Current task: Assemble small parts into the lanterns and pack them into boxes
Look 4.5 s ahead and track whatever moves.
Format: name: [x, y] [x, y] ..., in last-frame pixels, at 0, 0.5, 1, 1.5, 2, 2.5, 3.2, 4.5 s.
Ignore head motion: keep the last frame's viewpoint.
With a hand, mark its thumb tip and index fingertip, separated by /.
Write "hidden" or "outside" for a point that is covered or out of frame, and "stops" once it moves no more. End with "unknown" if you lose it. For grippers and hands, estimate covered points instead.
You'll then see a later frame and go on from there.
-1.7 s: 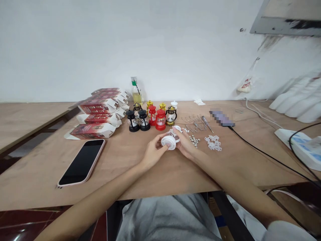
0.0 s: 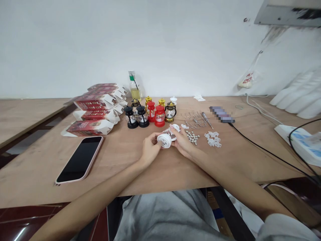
white mini lantern: [167, 138] [168, 137] [184, 121] [215, 112] [189, 115] [169, 132] stops
small white battery cover: [164, 141] [163, 175] [162, 177] [192, 159] [184, 126] hidden hidden hidden
left hand: [165, 142]/[166, 134] [166, 140]/[164, 134] [166, 174]/[164, 165] [193, 154]/[191, 156] [180, 127]/[180, 125] [167, 133]/[167, 131] [166, 138]/[167, 134] [167, 136]/[167, 131]
right hand: [169, 126]/[173, 127] [171, 124]/[176, 127] [192, 111]/[191, 115] [224, 105]/[222, 106] [196, 104]/[193, 109] [173, 120]/[172, 126] [172, 123]/[177, 123] [171, 123]/[178, 122]

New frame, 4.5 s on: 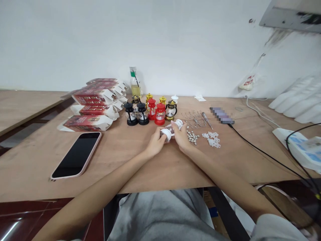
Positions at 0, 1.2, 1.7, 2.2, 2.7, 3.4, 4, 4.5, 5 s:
white mini lantern: [170, 131] [179, 123] [185, 119] [184, 115] [171, 118] [170, 119] [170, 119] [158, 131] [152, 118]
silver button battery: hidden [163, 138] [169, 141] [175, 144] [181, 147] stops
left hand: [166, 134]/[167, 130] [163, 145]/[162, 132] [193, 142]/[189, 131] [190, 148]/[187, 133] [178, 151]/[177, 137] [162, 148]/[168, 147] [175, 149]/[178, 140] [156, 118]/[165, 127] [164, 123]/[155, 110]
right hand: [172, 122]/[178, 121] [186, 110]/[185, 118] [196, 108]/[191, 113] [187, 110]/[195, 106] [167, 118]/[174, 106] [147, 153]/[144, 150] [172, 121]/[176, 122] [166, 135]/[163, 138] [181, 150]/[181, 143]

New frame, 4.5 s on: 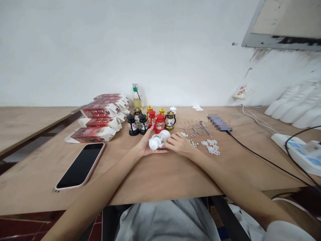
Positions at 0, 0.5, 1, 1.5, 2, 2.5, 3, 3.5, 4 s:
white mini lantern: [159, 140] [153, 128] [161, 133] stops
silver button battery: [182, 155] [182, 156] [178, 156] [167, 154] [165, 156] [166, 151] [166, 150] [168, 147] hidden
left hand: [157, 127]/[166, 136] [164, 132]/[156, 120] [171, 139]/[163, 127] [169, 137]/[162, 128] stops
right hand: [166, 144]/[164, 146] [182, 159]/[182, 152] [177, 159]/[178, 154] [171, 154]/[173, 150] [163, 156]/[166, 150] [166, 150]/[168, 149] [165, 149]/[170, 148] [168, 146]/[171, 147] [173, 145]/[173, 146]

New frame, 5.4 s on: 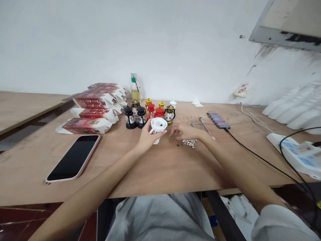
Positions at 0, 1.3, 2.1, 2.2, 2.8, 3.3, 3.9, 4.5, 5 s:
white mini lantern: [159, 127] [159, 127] [160, 127] [163, 128] [166, 137] [165, 135] [166, 135] stops
left hand: [167, 132]/[160, 123] [168, 132]/[160, 123] [168, 133]/[162, 124] [168, 136]/[164, 124] [170, 141]/[168, 131] [168, 138]/[166, 129] [168, 139]/[167, 130] [169, 139]/[168, 130] [172, 141]/[169, 132]
right hand: [177, 139]/[171, 138] [183, 148]/[176, 147] [175, 139]/[175, 139] [177, 126]/[180, 125] [171, 137]/[172, 139] [182, 129]/[183, 129] [181, 147]/[184, 145] [181, 146]/[184, 145] [172, 138]/[173, 140]

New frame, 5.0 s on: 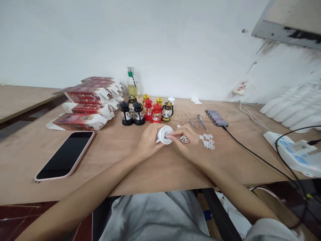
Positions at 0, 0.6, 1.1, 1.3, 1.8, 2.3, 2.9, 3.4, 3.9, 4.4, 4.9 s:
white mini lantern: [165, 135] [164, 133] [164, 134] [164, 134] [164, 134] [165, 135] [165, 137] [165, 136] [165, 137] [165, 145] [168, 142]
right hand: [170, 136]/[170, 137] [182, 127]/[179, 128] [183, 134]/[182, 135] [183, 133]/[182, 134] [181, 136]/[182, 136] [181, 136]/[183, 137] [170, 136]/[170, 137] [171, 138]/[168, 139] [167, 137]/[172, 135] [166, 147]/[170, 137] [178, 135]/[176, 129]

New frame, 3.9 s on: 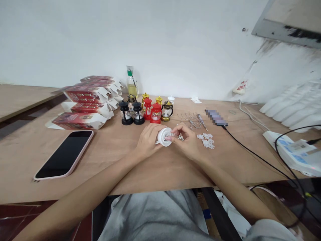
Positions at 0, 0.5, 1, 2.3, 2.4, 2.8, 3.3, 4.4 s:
white mini lantern: [165, 137] [164, 144] [167, 141] [161, 132] [162, 133] [164, 133] [165, 138] [165, 139]
small white battery cover: hidden hidden hidden [181, 128] [178, 129] [176, 129] [168, 136] [166, 139]
left hand: [168, 140]/[167, 130] [169, 144]/[171, 138] [169, 141]/[174, 133] [165, 138]/[161, 131] [165, 140]/[163, 133] [165, 139]/[164, 130] [169, 141]/[168, 130] [169, 141]/[169, 125]
right hand: [166, 137]/[171, 134] [165, 147]/[169, 136] [177, 134]/[175, 128] [178, 128]/[181, 128] [176, 130]/[177, 129] [174, 130]/[174, 127] [167, 136]/[168, 135] [167, 138]/[167, 139]

